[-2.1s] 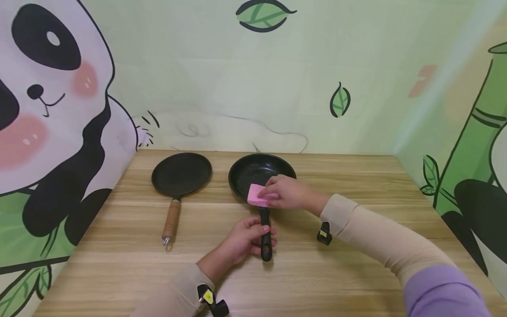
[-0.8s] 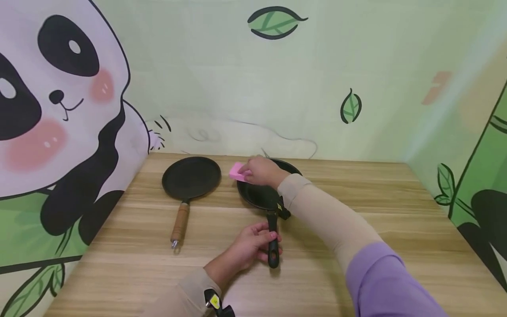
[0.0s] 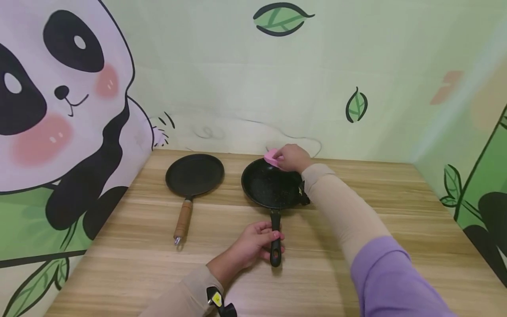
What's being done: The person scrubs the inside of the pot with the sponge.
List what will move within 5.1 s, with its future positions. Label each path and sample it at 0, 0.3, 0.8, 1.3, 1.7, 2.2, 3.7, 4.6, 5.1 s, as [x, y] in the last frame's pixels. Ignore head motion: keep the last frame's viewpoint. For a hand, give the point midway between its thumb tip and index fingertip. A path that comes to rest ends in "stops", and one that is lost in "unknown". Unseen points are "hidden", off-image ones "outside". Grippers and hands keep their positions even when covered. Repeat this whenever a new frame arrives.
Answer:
pink sponge: [273, 158] [287, 159] [302, 171] [302, 187] [290, 197] [280, 200] [270, 199] [298, 187] [292, 174]
right hand: [272, 160] [285, 161] [298, 174] [299, 190] [289, 199] [280, 198] [265, 194] [294, 187] [291, 172]

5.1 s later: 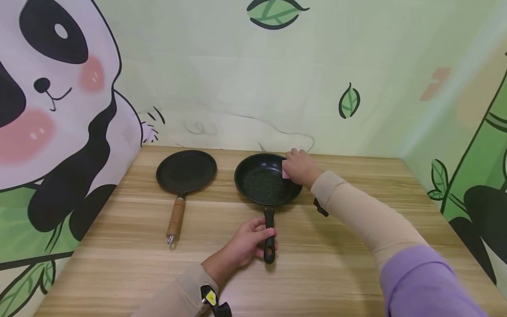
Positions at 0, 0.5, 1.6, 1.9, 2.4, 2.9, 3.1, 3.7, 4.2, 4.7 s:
pink sponge: [286, 170] [276, 163] [252, 167] [248, 171] [245, 182] [253, 189] [254, 189] [265, 192] [274, 184] [272, 177]
right hand: [284, 169] [277, 164] [252, 169] [248, 173] [248, 181] [254, 187] [255, 190] [264, 193] [271, 185] [270, 178]

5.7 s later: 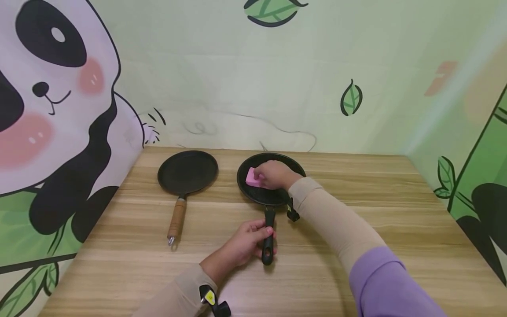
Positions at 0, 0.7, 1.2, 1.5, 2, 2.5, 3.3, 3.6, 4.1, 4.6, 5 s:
pink sponge: [254, 178] [255, 187] [264, 172] [269, 170] [272, 177] [274, 188] [272, 195] [278, 184] [278, 173] [283, 175] [285, 186]
black frying pan with black handle: [271, 183] [272, 183] [273, 183] [275, 184] [277, 185] [277, 185] [278, 183] [278, 183] [277, 184] [281, 184] [283, 185]
right hand: [255, 178] [256, 187] [264, 172] [269, 171] [271, 175] [272, 187] [273, 194] [277, 186] [278, 174] [282, 176] [283, 186]

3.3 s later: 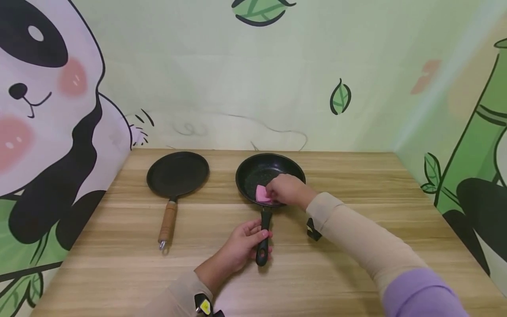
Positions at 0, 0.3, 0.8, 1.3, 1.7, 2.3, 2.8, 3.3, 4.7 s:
pink sponge: [265, 195] [270, 184] [270, 173] [275, 174] [277, 185] [265, 193] [253, 180] [255, 172] [307, 178]
black frying pan with black handle: [270, 183] [270, 183] [269, 184] [273, 184] [275, 185] [275, 184] [273, 185] [273, 183] [259, 175]
left hand: [262, 220] [262, 219] [262, 220] [263, 220] [265, 221] [266, 222] [267, 222] [266, 220] [259, 209]
right hand: [266, 194] [269, 186] [270, 174] [274, 176] [275, 186] [265, 194] [254, 182] [257, 175] [299, 171]

